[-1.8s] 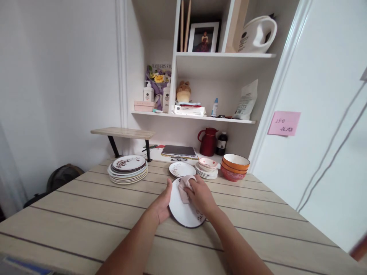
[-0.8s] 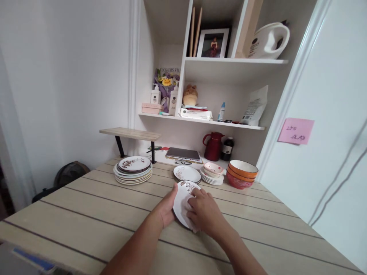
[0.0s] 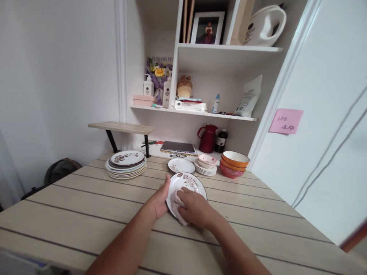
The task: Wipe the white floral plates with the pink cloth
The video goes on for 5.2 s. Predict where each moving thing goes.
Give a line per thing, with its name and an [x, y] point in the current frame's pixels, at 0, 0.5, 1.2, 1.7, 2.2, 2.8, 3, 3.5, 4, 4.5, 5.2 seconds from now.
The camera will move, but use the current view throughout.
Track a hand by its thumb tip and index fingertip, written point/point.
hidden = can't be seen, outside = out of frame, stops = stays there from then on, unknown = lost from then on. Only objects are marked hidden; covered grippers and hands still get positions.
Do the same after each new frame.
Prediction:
white floral plate: [186, 196] [185, 196] [187, 198] [188, 197] [186, 196] [186, 195] [185, 192] [182, 191] [176, 187] [170, 183] [183, 190]
pink cloth: [178, 206] [194, 199] [186, 183] [177, 182] [183, 180] [189, 178] [173, 187] [181, 194] [190, 203] [190, 204] [210, 185]
left hand: [171, 175]/[186, 182] [170, 175]/[185, 181] [178, 178]/[186, 180] [172, 175]/[185, 179] [175, 178]/[185, 182] [177, 179]/[182, 180] [172, 177]/[181, 181] [180, 182]/[181, 180] [172, 181]/[175, 181] [164, 179]/[166, 178] [178, 183]/[178, 181]
right hand: [184, 210]/[180, 206] [196, 194]/[197, 191] [189, 182]/[191, 180] [176, 195]/[177, 190] unknown

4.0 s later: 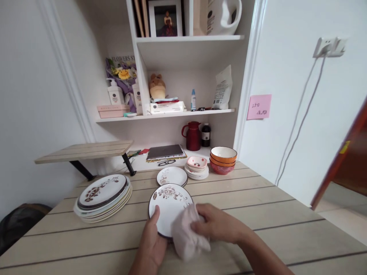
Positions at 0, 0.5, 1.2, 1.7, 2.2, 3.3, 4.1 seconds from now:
white floral plate: [170, 210] [163, 205] [177, 213] [205, 245] [197, 230] [156, 200] [170, 205]
pink cloth: [189, 233] [190, 237] [207, 205] [203, 194] [202, 186] hidden [180, 255]
left hand: [164, 206]/[168, 201] [154, 206]/[157, 201] [171, 209]/[171, 201] [190, 223]/[189, 212] [180, 217]/[179, 208] [146, 205]/[146, 197] [161, 206]/[166, 201]
right hand: [195, 226]/[190, 225] [194, 225]/[190, 226] [202, 191]/[194, 185] [206, 205]/[203, 197] [203, 191]/[199, 192] unknown

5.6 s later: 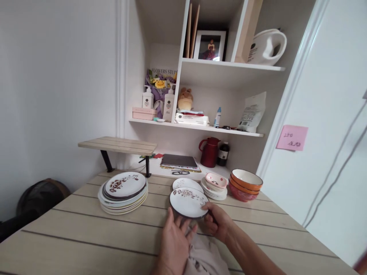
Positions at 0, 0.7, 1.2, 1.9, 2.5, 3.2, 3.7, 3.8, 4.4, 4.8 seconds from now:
white floral plate: [189, 202] [196, 191] [188, 187] stops
white floral plate: [125, 184] [125, 184] [125, 184] [125, 184] [125, 184] [125, 184] [127, 183] [128, 184] [158, 196] [220, 229]
left hand: [172, 209]/[177, 204] [179, 208]/[183, 204] [181, 210]/[184, 206] [184, 209]/[188, 205] [184, 211]/[187, 206] [142, 194]/[144, 174] [127, 199]/[132, 191] [127, 199]/[132, 192] [156, 209]/[166, 204] [219, 243]/[228, 235]
right hand: [203, 207]/[212, 215] [206, 194]/[202, 207] [213, 212]/[214, 221] [206, 211]/[199, 195] [211, 227]/[202, 214] [211, 249]/[198, 229] [207, 253]/[196, 233] [209, 252]/[196, 232] [226, 218]/[213, 209] [229, 223]/[211, 216]

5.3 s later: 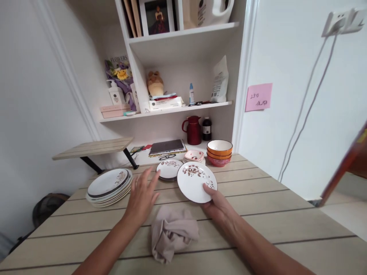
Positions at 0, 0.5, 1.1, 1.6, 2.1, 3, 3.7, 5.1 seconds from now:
pink cloth: [173, 231] [180, 235] [176, 187] [185, 192] [175, 195] [176, 201] [174, 201] [164, 197]
white floral plate: [197, 182] [190, 187] [188, 190] [191, 188] [189, 190] [185, 189] [183, 190] [176, 189]
left hand: [157, 192]/[161, 177] [164, 237]/[162, 226] [167, 193]/[165, 173] [164, 194]/[173, 175] [173, 189]/[168, 179] [174, 189]/[173, 185] [172, 190]/[171, 187] [165, 186]/[163, 180]
right hand: [202, 184]/[202, 179] [197, 188]/[196, 182] [195, 187]/[192, 183] [198, 185]/[197, 183] [195, 187]/[194, 182] [193, 186]/[188, 184] [193, 185]/[199, 165] [186, 186]/[184, 170]

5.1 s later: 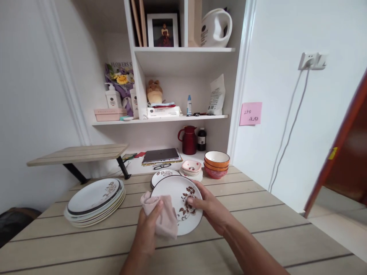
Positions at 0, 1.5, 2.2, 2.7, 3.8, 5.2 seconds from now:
pink cloth: [162, 214] [168, 222] [168, 216] [168, 216] [168, 216] [163, 222]
white floral plate: [177, 205] [184, 216] [183, 209] [179, 204] [179, 204] [183, 228]
left hand: [165, 201]/[161, 194] [172, 209]/[168, 202] [168, 204]/[167, 197] [167, 204]/[164, 196] [168, 205]/[166, 194] [158, 200]/[158, 201]
right hand: [190, 202]/[186, 182] [193, 199]/[188, 183] [192, 192]/[194, 185] [190, 195]/[185, 189] [190, 193]/[181, 194] [186, 204]/[182, 201]

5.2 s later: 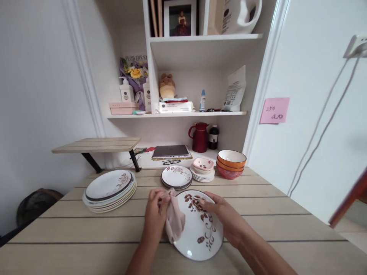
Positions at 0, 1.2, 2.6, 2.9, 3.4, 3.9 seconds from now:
pink cloth: [174, 217] [183, 216] [177, 216] [172, 218] [173, 218] [180, 218]
white floral plate: [196, 225] [197, 201] [191, 201] [192, 207] [194, 214] [193, 198]
left hand: [170, 195]/[169, 195] [186, 201]/[187, 196] [182, 198]/[180, 191] [178, 198]/[177, 193] [181, 200]/[175, 196] [183, 200]/[181, 194]
right hand: [199, 201]/[195, 198] [210, 190]/[208, 183] [208, 191]/[197, 186] [207, 196]/[201, 182] [204, 197]/[198, 191] [207, 189]/[195, 186]

